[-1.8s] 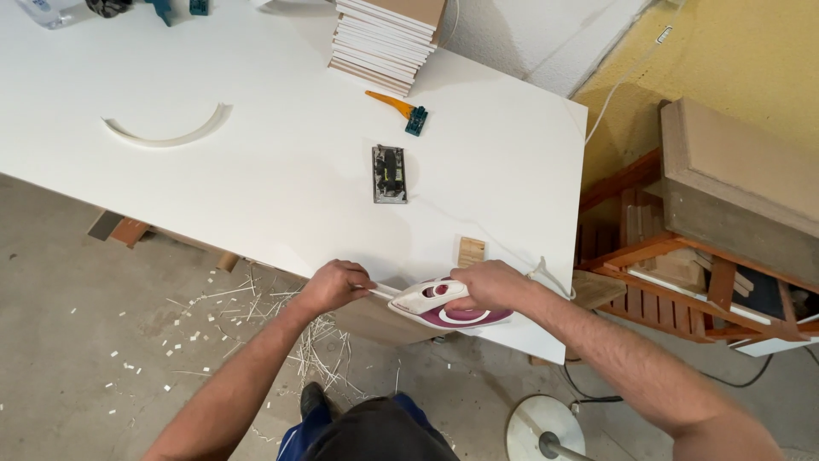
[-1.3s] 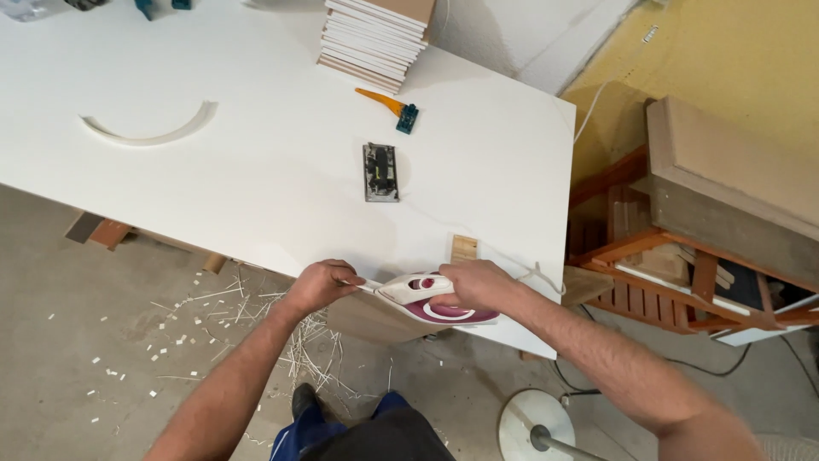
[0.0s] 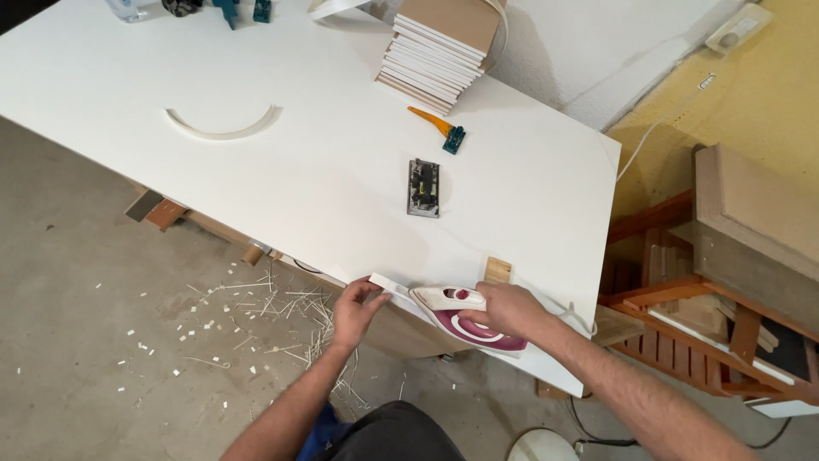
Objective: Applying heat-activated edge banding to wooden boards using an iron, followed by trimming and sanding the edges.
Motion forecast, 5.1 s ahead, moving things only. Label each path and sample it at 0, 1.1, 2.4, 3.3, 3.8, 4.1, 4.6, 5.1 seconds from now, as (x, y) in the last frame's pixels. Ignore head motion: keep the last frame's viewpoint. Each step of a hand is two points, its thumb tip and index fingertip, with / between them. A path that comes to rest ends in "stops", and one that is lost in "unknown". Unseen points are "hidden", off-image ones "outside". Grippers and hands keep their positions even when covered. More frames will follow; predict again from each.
white and magenta clothes iron: (466, 316) (438, 303) (431, 305) (418, 293) (443, 313) (412, 293) (432, 304) (465, 318)
white paper strip: (399, 293) (376, 282) (384, 284) (488, 335) (382, 286) (481, 333) (379, 286) (391, 295)
left hand: (389, 296)/(377, 290) (379, 294)/(370, 263) (379, 288)/(377, 279) (377, 291)/(375, 283) (378, 288)/(374, 281) (377, 291)/(373, 285) (377, 291)/(368, 276) (375, 299)/(382, 286)
right hand: (461, 316)/(482, 308) (431, 302)/(455, 291) (430, 312)/(446, 294) (407, 294)/(431, 283) (439, 314)/(458, 302) (401, 291)/(425, 279) (416, 303)/(441, 289) (456, 319)/(475, 307)

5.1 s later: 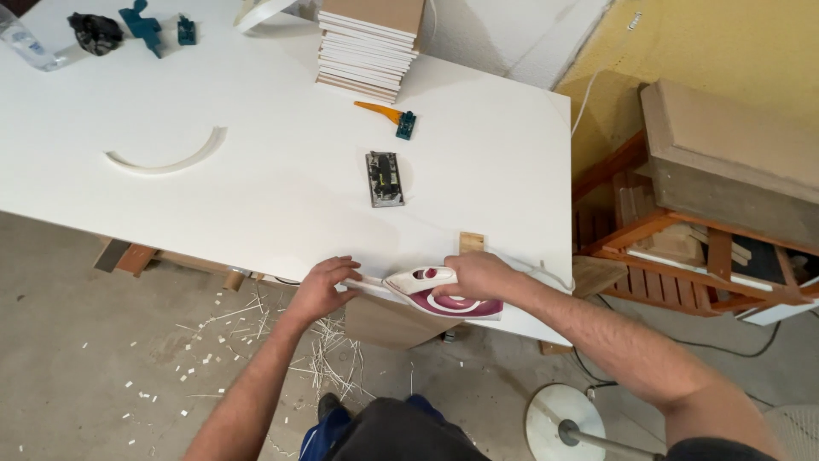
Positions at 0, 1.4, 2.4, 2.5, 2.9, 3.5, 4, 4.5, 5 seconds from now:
white and magenta clothes iron: (443, 292) (492, 315) (472, 307) (475, 309) (476, 310) (516, 324) (456, 307) (414, 298) (380, 289)
white paper strip: (371, 287) (418, 296) (401, 297) (401, 297) (405, 296) (419, 301) (394, 292) (366, 282) (360, 282)
left hand: (357, 294)/(360, 279) (379, 294)/(381, 280) (366, 301)/(335, 290) (373, 305)/(351, 297) (378, 296)/(369, 295) (373, 296)/(365, 294) (371, 292)/(365, 292) (357, 288)/(352, 290) (364, 289)/(354, 290)
right hand: (434, 295)/(451, 280) (482, 302)/(506, 302) (460, 294)/(483, 293) (463, 295)/(486, 294) (463, 297)/(486, 296) (506, 308)/(529, 310) (441, 289)/(467, 290) (395, 279)/(423, 277) (359, 273)/(389, 268)

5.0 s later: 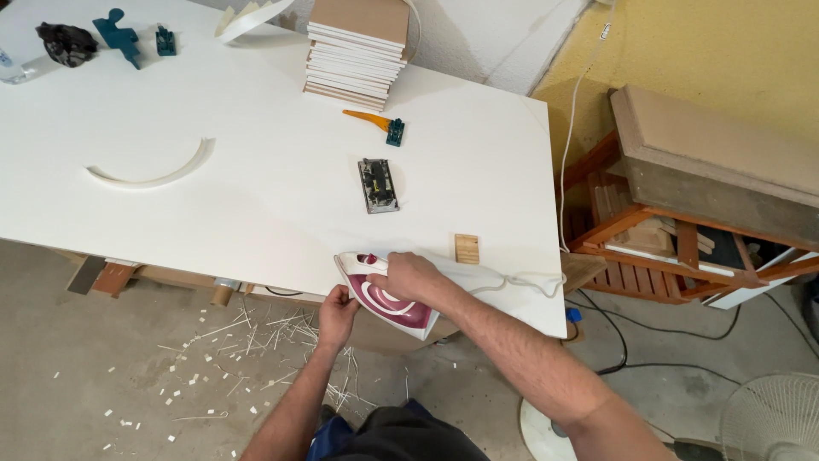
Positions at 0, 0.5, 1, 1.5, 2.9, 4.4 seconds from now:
white and magenta clothes iron: (386, 293) (406, 296) (463, 306) (507, 323) (536, 204) (532, 198)
white paper strip: (362, 289) (355, 289) (384, 299) (418, 307) (469, 204) (460, 195)
small wooden block: (467, 248) (467, 248) (467, 248) (467, 248) (467, 248) (498, 271)
left hand: (366, 295)/(356, 297) (366, 294)/(357, 296) (361, 301)/(349, 304) (385, 305)/(377, 307) (428, 177)/(419, 182) (370, 309)/(355, 272)
right hand: (367, 279)/(394, 272) (389, 282)/(414, 275) (446, 291)/(468, 288) (493, 310)/(513, 313) (530, 220)/(541, 226) (495, 289)/(490, 257)

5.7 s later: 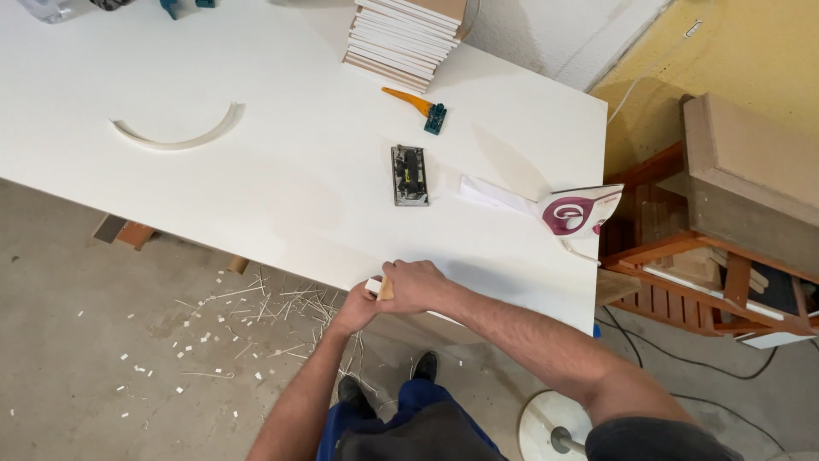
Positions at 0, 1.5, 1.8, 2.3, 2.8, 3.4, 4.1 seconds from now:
small wooden block: (385, 287) (488, 333) (455, 321) (366, 289) (436, 316) (503, 334) (411, 302)
right hand: (372, 307)/(390, 277) (483, 349)/(486, 317) (450, 339)/(457, 304) (357, 304)/(374, 275) (431, 334)/(440, 302) (493, 354)/(501, 321) (405, 323)/(412, 286)

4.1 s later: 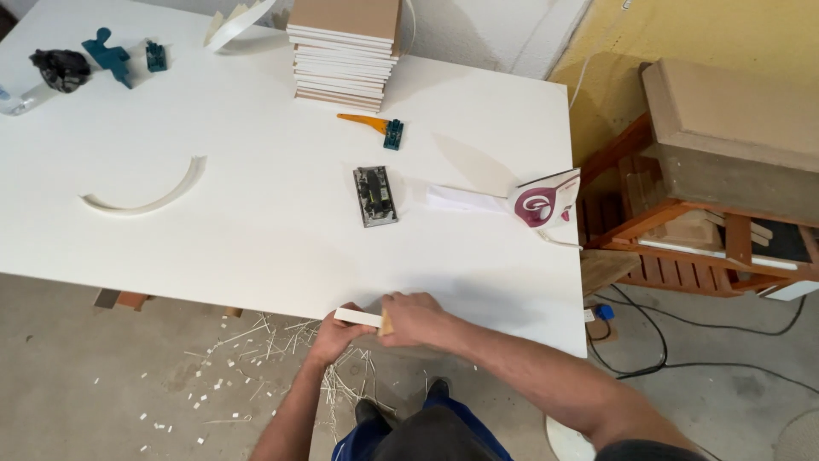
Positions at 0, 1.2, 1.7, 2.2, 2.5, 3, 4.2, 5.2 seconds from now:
small wooden block: (385, 321) hidden hidden hidden (467, 262) (454, 253) stops
large teal edge-banding end cutter: (109, 58) (109, 58) (109, 58) (129, 97) (120, 99) (321, 201) (466, 332) (472, 336)
left hand: (377, 333)/(368, 321) (178, 174)/(171, 178) (143, 94)/(121, 75) (129, 92)/(101, 94) (127, 100)/(117, 98) (324, 194)/(323, 204) (480, 363)/(464, 332) (452, 333)/(451, 330)
right hand: (380, 344)/(386, 305) (424, 274)/(437, 223) unknown

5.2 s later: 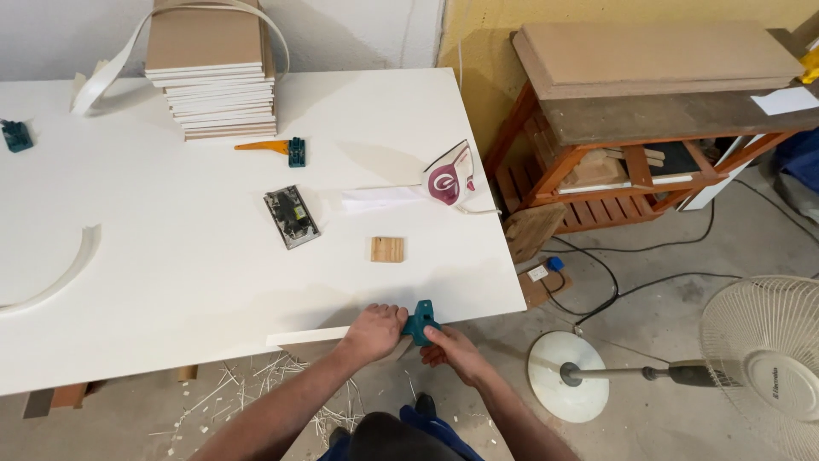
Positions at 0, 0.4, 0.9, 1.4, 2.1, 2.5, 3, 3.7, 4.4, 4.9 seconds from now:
large teal edge-banding end cutter: (420, 323) (421, 323) (414, 313) (333, 353) (155, 443) (289, 374) (282, 356) (283, 329) (280, 336) (264, 344)
left hand: (399, 326)/(398, 323) (410, 336)/(401, 320) (415, 337)/(419, 320) (337, 362)/(325, 330) (178, 433)/(152, 426) (254, 404)/(244, 383) (267, 359)/(269, 365) (280, 326)/(275, 340) (278, 302)/(276, 324) (259, 340)/(235, 335)
right hand: (426, 328)/(422, 341) (445, 306)/(422, 343) (441, 331)/(442, 295) (333, 366)/(334, 356) (254, 444)/(269, 411) (312, 392)/(297, 368) (296, 377)/(290, 336) (287, 351)/(301, 329) (288, 351)/(299, 331) (282, 325)/(293, 314)

